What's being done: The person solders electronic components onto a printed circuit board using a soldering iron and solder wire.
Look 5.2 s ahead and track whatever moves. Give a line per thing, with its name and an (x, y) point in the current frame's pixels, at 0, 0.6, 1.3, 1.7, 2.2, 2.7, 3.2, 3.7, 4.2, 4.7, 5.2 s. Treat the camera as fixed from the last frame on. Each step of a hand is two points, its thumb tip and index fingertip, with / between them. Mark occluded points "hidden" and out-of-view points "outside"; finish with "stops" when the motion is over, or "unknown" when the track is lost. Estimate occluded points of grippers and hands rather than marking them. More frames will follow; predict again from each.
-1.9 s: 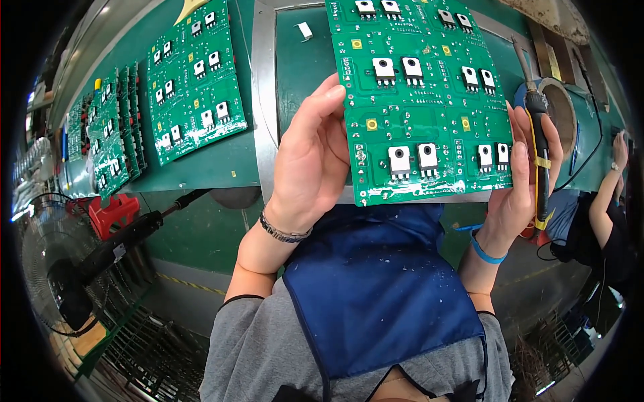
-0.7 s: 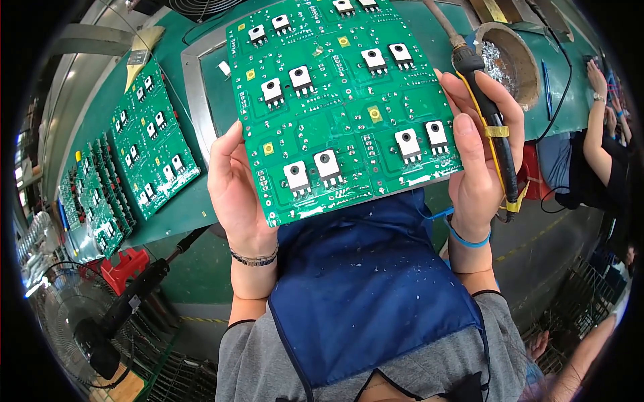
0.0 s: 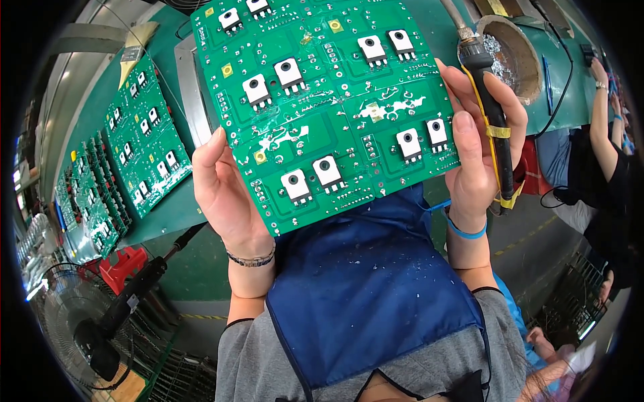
green circuit board panel: (327, 100) (341, 94) (340, 89) (337, 91) (335, 97) (337, 104) (340, 108) (348, 125) (344, 129) (339, 129) (335, 125)
soldering iron with black handle: (483, 82) (476, 78) (480, 83) (480, 87) (487, 96) (492, 107) (497, 119) (504, 120) (505, 132) (498, 144) (495, 148)
left hand: (209, 140)/(241, 109) (224, 126)/(256, 102) (229, 129)/(262, 100) (232, 143)/(263, 104) (231, 153)/(265, 106) (233, 170)/(264, 117) (239, 181)/(265, 125) (235, 192)/(269, 133) (238, 202)/(267, 141) (235, 202)/(262, 143) (233, 196)/(258, 144)
right hand: (465, 116)/(488, 74) (472, 109)/(479, 69) (472, 113)/(479, 74) (470, 125)/(482, 83) (472, 136)/(491, 96) (472, 149)/(495, 116) (476, 167)/(502, 128) (504, 174)/(504, 120) (485, 184)/(510, 138) (470, 185)/(499, 155) (463, 187)/(491, 162)

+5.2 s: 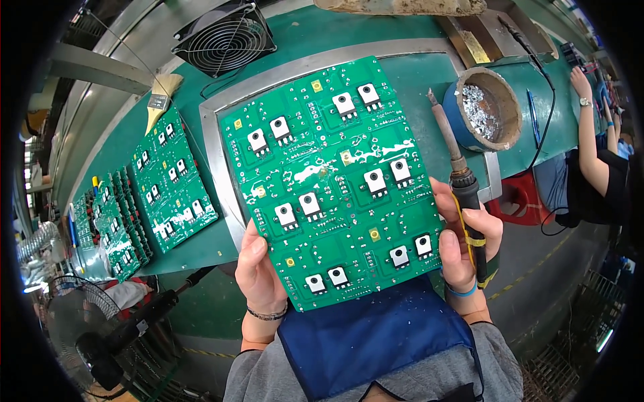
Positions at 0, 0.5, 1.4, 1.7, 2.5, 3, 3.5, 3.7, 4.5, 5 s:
green circuit board panel: (335, 191) (344, 187) (353, 174) (356, 173) (358, 176) (358, 179) (361, 191) (364, 195) (379, 188) (376, 182)
soldering iron with black handle: (468, 198) (485, 188) (480, 164) (444, 167) (440, 167) (436, 164) (431, 161) (428, 155) (417, 152) (419, 153)
left hand: (254, 243)/(274, 203) (263, 235)/(276, 195) (263, 222)/(278, 190) (265, 221)/(278, 192) (267, 228)/(280, 194) (267, 232)/(279, 196) (280, 248)/(284, 207) (304, 262)/(287, 212) (355, 286)/(323, 229) (348, 290)/(317, 236)
right hand: (443, 233)/(463, 211) (469, 219)/(480, 187) (484, 184)/(477, 158) (427, 198)/(440, 166) (410, 203)/(432, 169) unknown

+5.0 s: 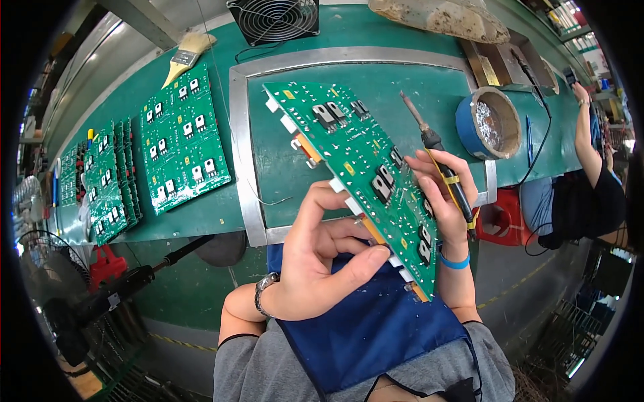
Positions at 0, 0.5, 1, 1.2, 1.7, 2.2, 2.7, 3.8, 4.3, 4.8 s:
green circuit board panel: (378, 179) (364, 187) (358, 182) (372, 169) (140, 164) (114, 82) (124, 85) stops
green circuit board panel: (68, 176) (68, 176) (68, 176) (68, 176) (68, 176) (68, 176) (68, 176) (89, 148) (45, 174) (279, 180)
soldering iron with black handle: (436, 149) (429, 155) (424, 155) (454, 162) (431, 155) (423, 154) (425, 156) (421, 155) (447, 169) (506, 193)
left hand: (377, 257)/(354, 199) (358, 260)/(338, 205) (345, 251)/(323, 196) (330, 236)/(314, 192) (99, 230)/(103, 186) (97, 92)/(99, 92) (101, 87)/(114, 83) (71, 185)/(70, 179) (46, 184)/(47, 179) (183, 251)/(195, 201)
right hand: (422, 179)/(432, 151) (417, 186)/(425, 157) (416, 187)/(422, 159) (428, 190)/(442, 163) (428, 184)/(429, 157) (425, 182)/(420, 160) (429, 186)/(424, 164) (425, 184)/(419, 156) (465, 191)/(464, 160) (512, 197)/(511, 181)

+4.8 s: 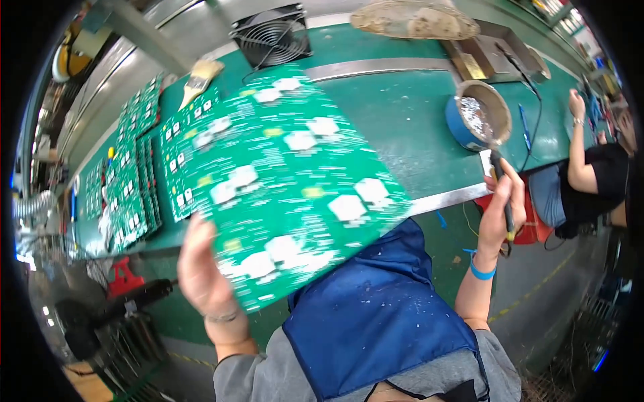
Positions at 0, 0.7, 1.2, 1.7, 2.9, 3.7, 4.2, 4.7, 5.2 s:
green circuit board panel: (280, 181) (345, 159) (348, 159) (343, 161) (337, 172) (334, 170) (335, 168) (332, 171) (328, 173)
soldering iron with black handle: (499, 173) (422, 151) (429, 143) (422, 141) (427, 142) (432, 140) (423, 139) stops
left hand: (196, 243)/(208, 201) (325, 181)/(318, 154) (336, 172)/(317, 145) (331, 171)/(304, 144) (320, 190)/(285, 151) (315, 194)/(286, 152) (329, 182)/(289, 147) (327, 191)/(287, 153) (300, 197)/(281, 157)
right hand: (505, 176)/(503, 160) (397, 221)/(421, 153) (411, 210)/(428, 145) (409, 205)/(423, 143) (408, 225)/(426, 140) (401, 218)/(431, 139) (412, 217)/(424, 135) (408, 215)/(424, 139) (391, 214)/(425, 138)

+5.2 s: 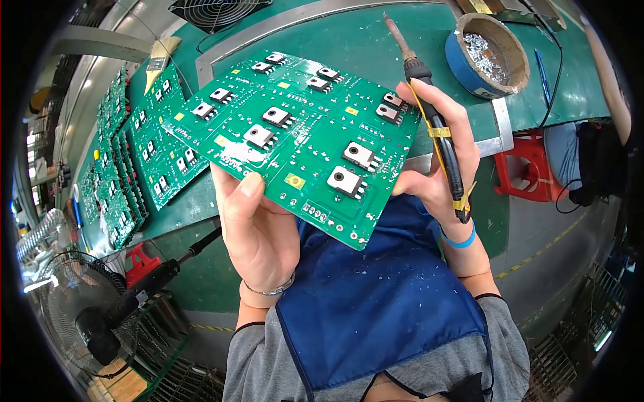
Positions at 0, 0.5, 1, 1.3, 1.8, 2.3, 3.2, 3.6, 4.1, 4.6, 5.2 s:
green circuit board panel: (300, 135) (297, 136) (297, 138) (296, 139) (284, 141) (283, 143) (280, 143) (290, 138) (301, 135) (302, 142) (334, 123)
soldering iron with black handle: (422, 86) (425, 87) (429, 91) (427, 91) (413, 89) (420, 87) (426, 87) (431, 88) (431, 93) (412, 124) (444, 134)
left hand: (248, 179)/(234, 127) (242, 174)/(239, 127) (234, 182)/(234, 133) (243, 185)/(228, 132) (252, 200)/(219, 135) (246, 214)/(216, 147) (244, 215)/(217, 149) (245, 199)/(230, 141) (253, 182)/(242, 133) (274, 188)/(252, 148) (259, 182)/(241, 155)
right hand: (377, 187)/(421, 84) (375, 187)/(424, 85) (380, 182)/(427, 88) (387, 175)/(428, 88) (390, 183)/(418, 84) (393, 193)/(424, 82) (381, 190)/(426, 86) (383, 184)/(429, 86) (384, 175)/(427, 92) (373, 184)/(405, 124) (396, 172)/(436, 127)

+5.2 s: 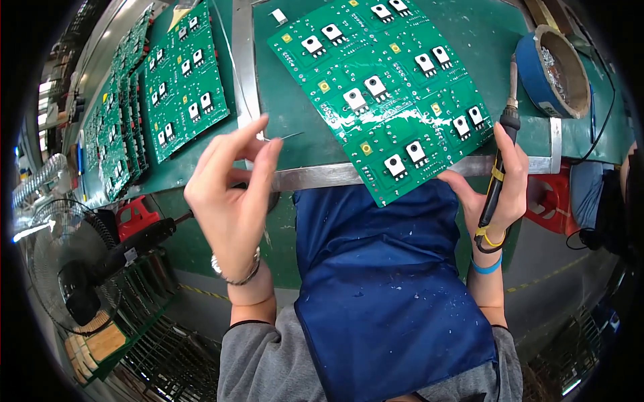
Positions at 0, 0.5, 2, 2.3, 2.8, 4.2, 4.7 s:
soldering iron with black handle: (507, 136) (568, 159) (482, 229) stops
thin solder wire: (276, 139) (238, 154) (337, 154) stops
left hand: (286, 145)/(269, 109) (277, 172)/(274, 164) (381, 193)/(401, 174) (387, 189)/(406, 172) (381, 192)/(401, 172) (380, 191)/(392, 173) (385, 192)/(397, 174)
right hand: (445, 165)/(501, 126) (569, 173)/(577, 156) (491, 242)/(499, 222) (491, 243)/(499, 223) (490, 252)/(496, 232) (491, 243)/(497, 224) (490, 244)/(495, 224)

